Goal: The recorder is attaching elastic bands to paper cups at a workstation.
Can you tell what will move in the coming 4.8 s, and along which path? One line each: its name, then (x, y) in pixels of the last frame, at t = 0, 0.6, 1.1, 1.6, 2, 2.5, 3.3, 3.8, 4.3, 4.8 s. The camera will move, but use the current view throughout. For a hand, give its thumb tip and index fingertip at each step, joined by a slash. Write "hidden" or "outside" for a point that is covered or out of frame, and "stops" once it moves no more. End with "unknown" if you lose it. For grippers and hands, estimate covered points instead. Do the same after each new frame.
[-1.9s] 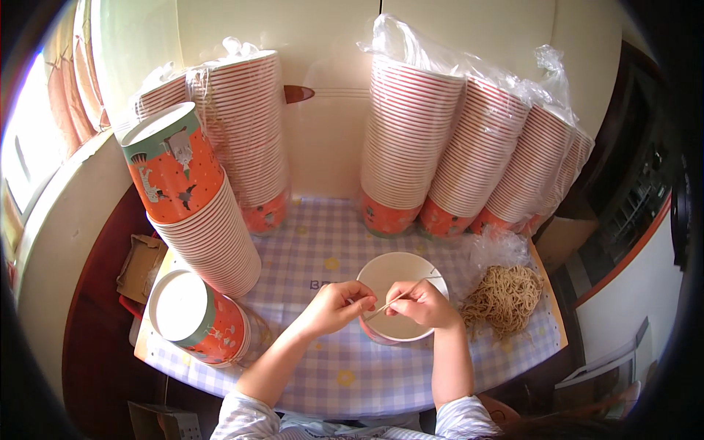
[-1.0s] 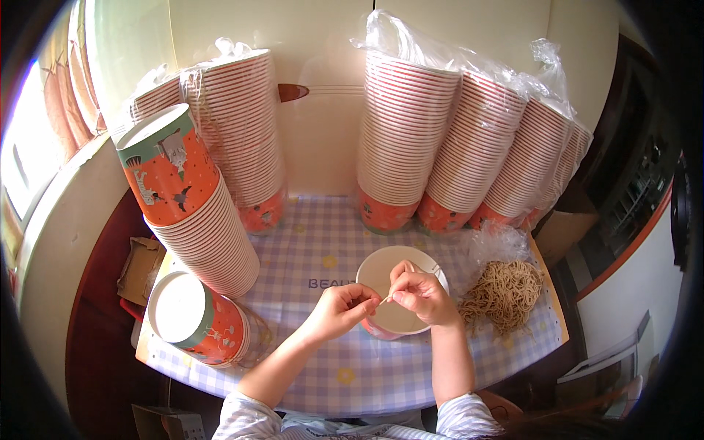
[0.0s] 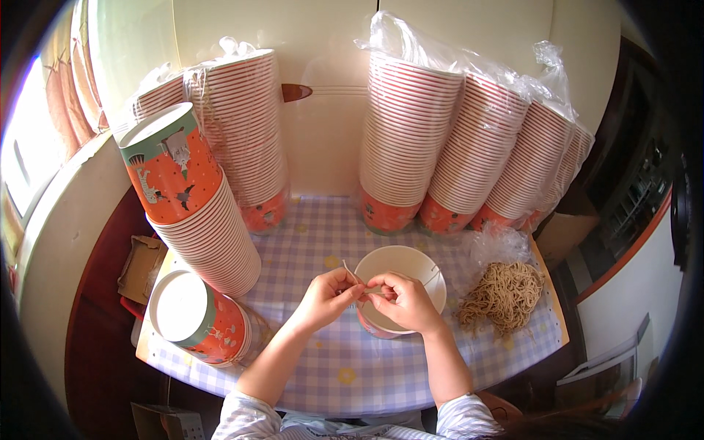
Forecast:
left hand: (359, 285)/(359, 289) (353, 283)/(349, 279) (358, 293)/(360, 284) (365, 293)/(364, 292) (370, 296)/(364, 295) (366, 294)/(362, 291) stops

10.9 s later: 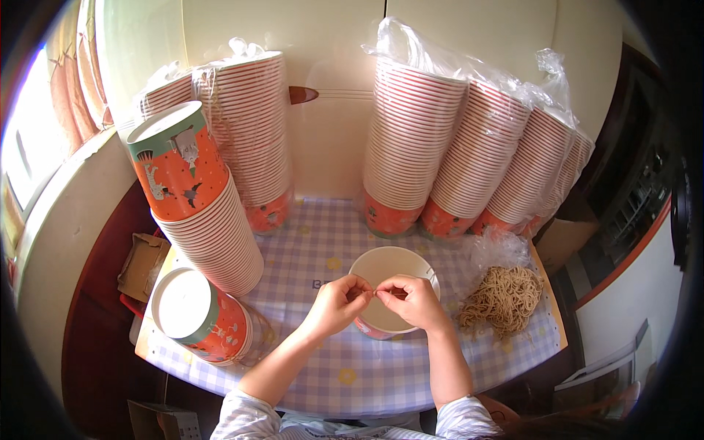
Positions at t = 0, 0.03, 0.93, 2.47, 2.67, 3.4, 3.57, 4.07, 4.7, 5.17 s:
tan string band: (375, 290) (375, 290) (370, 295) (370, 296) (370, 296) (368, 294) (368, 292) (364, 295) (364, 298) (366, 305)
left hand: (368, 294)/(368, 292) (368, 294)/(368, 292) (362, 297)/(361, 295) (363, 301)/(361, 298) (362, 304)/(360, 302) (356, 305)/(359, 301) (355, 293)/(357, 289) (358, 297)/(357, 295) (342, 295)/(342, 292) (362, 315)/(359, 300)
right hand: (378, 293)/(378, 290) (379, 293)/(378, 291) (376, 297)/(375, 294) (377, 293)/(380, 292) (376, 293)/(380, 292) (376, 294)/(377, 290) (375, 295)/(378, 290) (366, 301)/(370, 296) (381, 304)/(384, 294) (377, 308)/(378, 305)

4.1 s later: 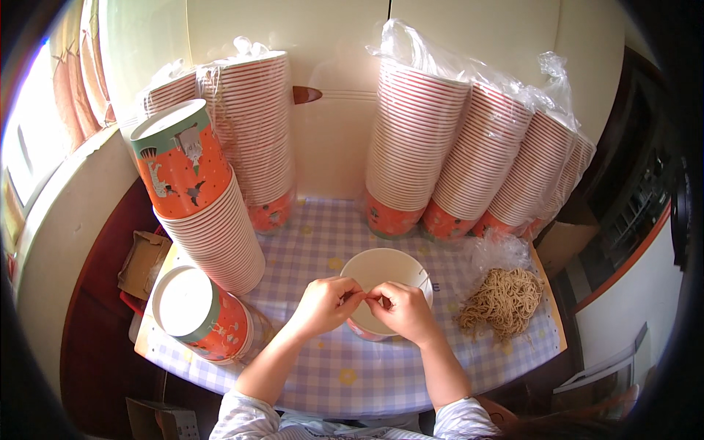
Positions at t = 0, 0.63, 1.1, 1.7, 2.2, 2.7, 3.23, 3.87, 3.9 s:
orange paper cup with white inside: (386, 293) (386, 292) (385, 292) (385, 292) (383, 292) (353, 283) stops
tan string band: (366, 295) (366, 298) (368, 305) (370, 296) (349, 318) (339, 324) (339, 323) (334, 314) (333, 314)
left hand: (360, 297)/(359, 295) (344, 295)/(344, 292) (364, 315)/(361, 300) (348, 303)/(346, 299) (338, 313)/(333, 309) (334, 335)/(332, 330) (342, 334)/(341, 329) (332, 315)/(331, 318) (331, 313)/(331, 318)
right hand: (368, 301)/(372, 296) (383, 304)/(386, 294) (379, 308)/(380, 305) (390, 295)/(392, 300) (366, 344)/(369, 334) (358, 344)/(359, 342) (356, 347)/(360, 347) (362, 346)/(363, 347) (363, 346)/(363, 348)

